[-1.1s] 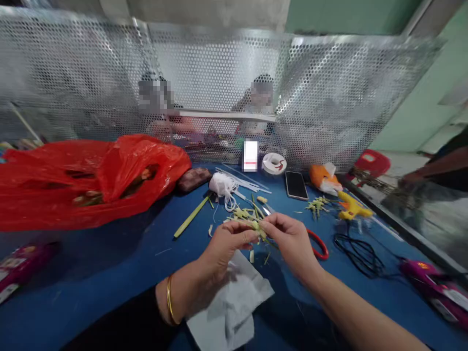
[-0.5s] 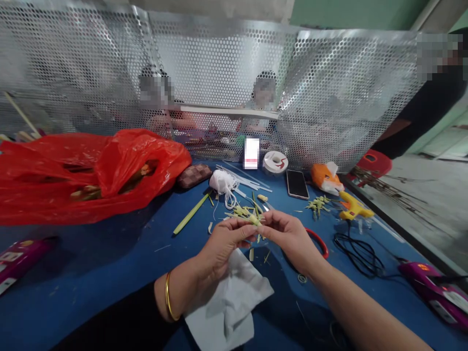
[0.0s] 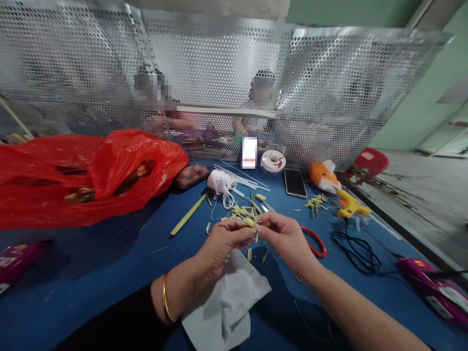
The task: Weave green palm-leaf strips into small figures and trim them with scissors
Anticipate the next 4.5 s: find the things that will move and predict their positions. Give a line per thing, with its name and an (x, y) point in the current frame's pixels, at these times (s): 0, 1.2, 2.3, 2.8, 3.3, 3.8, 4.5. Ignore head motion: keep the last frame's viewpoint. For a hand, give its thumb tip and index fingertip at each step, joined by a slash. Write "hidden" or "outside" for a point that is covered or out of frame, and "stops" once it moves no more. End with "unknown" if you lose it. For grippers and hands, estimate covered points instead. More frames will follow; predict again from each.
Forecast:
woven green palm-leaf figure: (251, 224) (253, 225) (249, 227) (246, 226) (247, 231) (247, 233) (236, 215)
left hand: (258, 230)/(255, 232) (244, 214)/(257, 224) (253, 223)/(248, 225) (254, 225)/(249, 228) (255, 230)/(251, 233) (252, 225)/(247, 227) (237, 213)/(232, 211)
right hand: (253, 226)/(256, 225) (263, 218)/(261, 223) (256, 222)/(256, 228) (258, 218)/(258, 220) (254, 225)/(254, 230) (266, 226)/(264, 227) (301, 236)/(289, 217)

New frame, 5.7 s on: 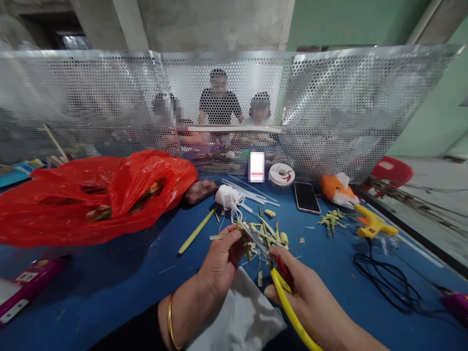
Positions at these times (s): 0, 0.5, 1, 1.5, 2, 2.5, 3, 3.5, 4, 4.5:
woven green palm-leaf figure: (244, 232) (246, 233) (248, 235) (251, 236) (251, 232) (246, 231) (243, 234) (242, 234) (239, 232) (260, 256)
scissors with red and yellow handles: (273, 264) (273, 265) (273, 263) (297, 242) (290, 249) (291, 253) (289, 258) (289, 258) (287, 259) (287, 252)
right hand: (268, 288)/(265, 261) (265, 284)/(265, 266) (266, 281)/(266, 264) (289, 251)/(286, 238) (280, 259)/(279, 241) (287, 271)/(281, 246) (282, 279)/(279, 262) (285, 278)/(279, 263) (282, 278)/(277, 261) (271, 269)/(272, 247)

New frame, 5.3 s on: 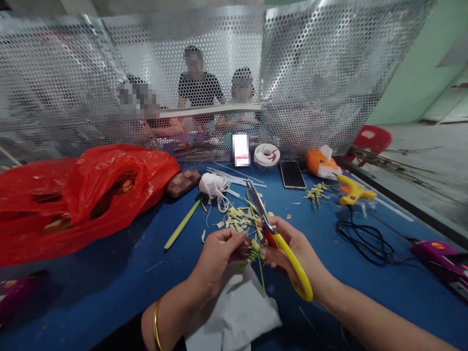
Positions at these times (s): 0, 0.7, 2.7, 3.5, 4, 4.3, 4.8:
woven green palm-leaf figure: (254, 252) (257, 248) (230, 225) (237, 221) (239, 223) (244, 225) (245, 229)
scissors with red and yellow handles: (271, 231) (275, 235) (275, 237) (279, 221) (276, 222) stops
left hand: (250, 234)/(246, 247) (257, 238)/(265, 250) (236, 230)/(239, 225) (238, 222)/(237, 223) (239, 226)/(241, 226) (243, 230)/(244, 228) (245, 232)/(245, 229)
right hand: (257, 252)/(262, 231) (262, 248)/(266, 225) (270, 253)/(263, 228) (287, 226)/(279, 213) (283, 224)/(275, 215) (251, 221)/(251, 219) (247, 225)/(252, 229)

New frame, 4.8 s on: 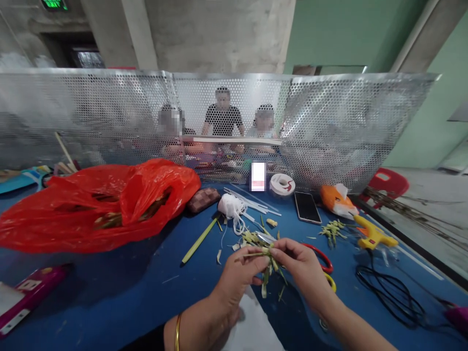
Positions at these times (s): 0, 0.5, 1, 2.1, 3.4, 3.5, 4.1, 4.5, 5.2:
woven green palm-leaf figure: (268, 253) (266, 253) (266, 256) (261, 259) (261, 248) (259, 246) (260, 247) (251, 238) (244, 235)
scissors with red and yellow handles: (295, 254) (295, 254) (295, 254) (295, 254) (295, 254) (295, 254) (295, 254) (291, 253) (302, 245)
left hand: (269, 256)/(266, 253) (266, 255)/(263, 257) (265, 253)/(263, 260) (266, 253)/(259, 261) (263, 248)/(263, 249) (262, 247)/(262, 249) (260, 248)/(259, 245) (252, 241)/(249, 238) (247, 236)/(242, 233)
right hand: (270, 249)/(273, 254) (269, 250)/(270, 256) (269, 250)/(275, 260) (261, 257)/(269, 264) (277, 238)/(268, 253) (273, 242)/(270, 255) (278, 244)/(277, 255) (308, 262)/(289, 243) (305, 254)/(293, 240)

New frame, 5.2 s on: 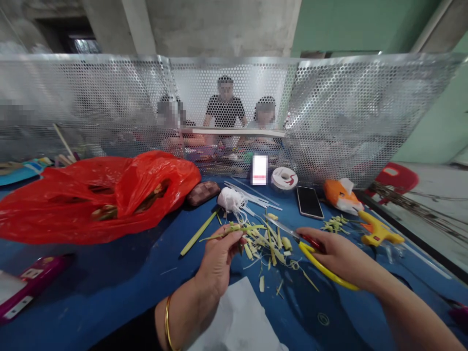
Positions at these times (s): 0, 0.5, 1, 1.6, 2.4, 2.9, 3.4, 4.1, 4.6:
woven green palm-leaf figure: (241, 230) (227, 221) (233, 230) (233, 229) (233, 229) (232, 227) (251, 235) (265, 252) (252, 233)
scissors with red and yellow handles: (302, 241) (279, 248) (271, 259) (269, 258) (268, 259) (270, 258) (280, 243) (277, 246) (296, 229)
left hand: (244, 231)/(239, 228) (234, 223)/(227, 219) (240, 231)/(235, 227) (242, 231)/(235, 227) (242, 230)/(235, 226) (241, 228)/(235, 225) (253, 231)/(253, 234) (265, 250)/(263, 251) (254, 232)/(254, 234)
right hand: (304, 250)/(292, 235) (285, 265)/(271, 257) (267, 276)/(265, 269) (266, 267)/(265, 270) (264, 266)/(259, 268) (263, 266)/(261, 266) (276, 249)/(268, 244) (266, 262)/(266, 241) (286, 233)/(283, 223)

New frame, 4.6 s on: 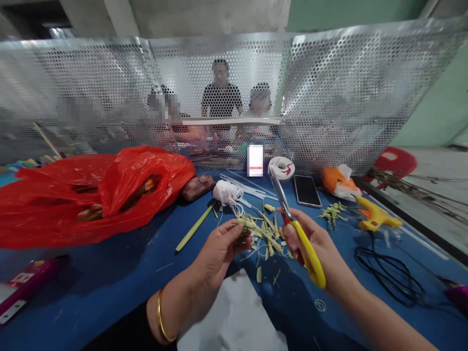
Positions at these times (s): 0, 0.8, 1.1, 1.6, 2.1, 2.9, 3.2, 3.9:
woven green palm-leaf figure: (246, 226) (227, 216) (231, 218) (230, 217) (234, 222) (258, 244) (257, 250) (260, 242)
scissors with red and yellow handles: (290, 219) (269, 247) (269, 248) (267, 249) (285, 237) (283, 245) stops
left hand: (247, 225)/(248, 227) (233, 218)/(231, 215) (236, 221)/(234, 217) (235, 220)/(234, 216) (233, 219)/(234, 220) (259, 245)/(255, 243) (257, 240)/(260, 240) (261, 242)/(260, 248)
right hand: (280, 224)/(278, 214) (265, 255)/(259, 250) (263, 252)/(257, 255) (259, 253)/(257, 258) (285, 244)/(286, 238) (269, 247)/(268, 253) (267, 266)/(260, 266) (265, 242)/(266, 245)

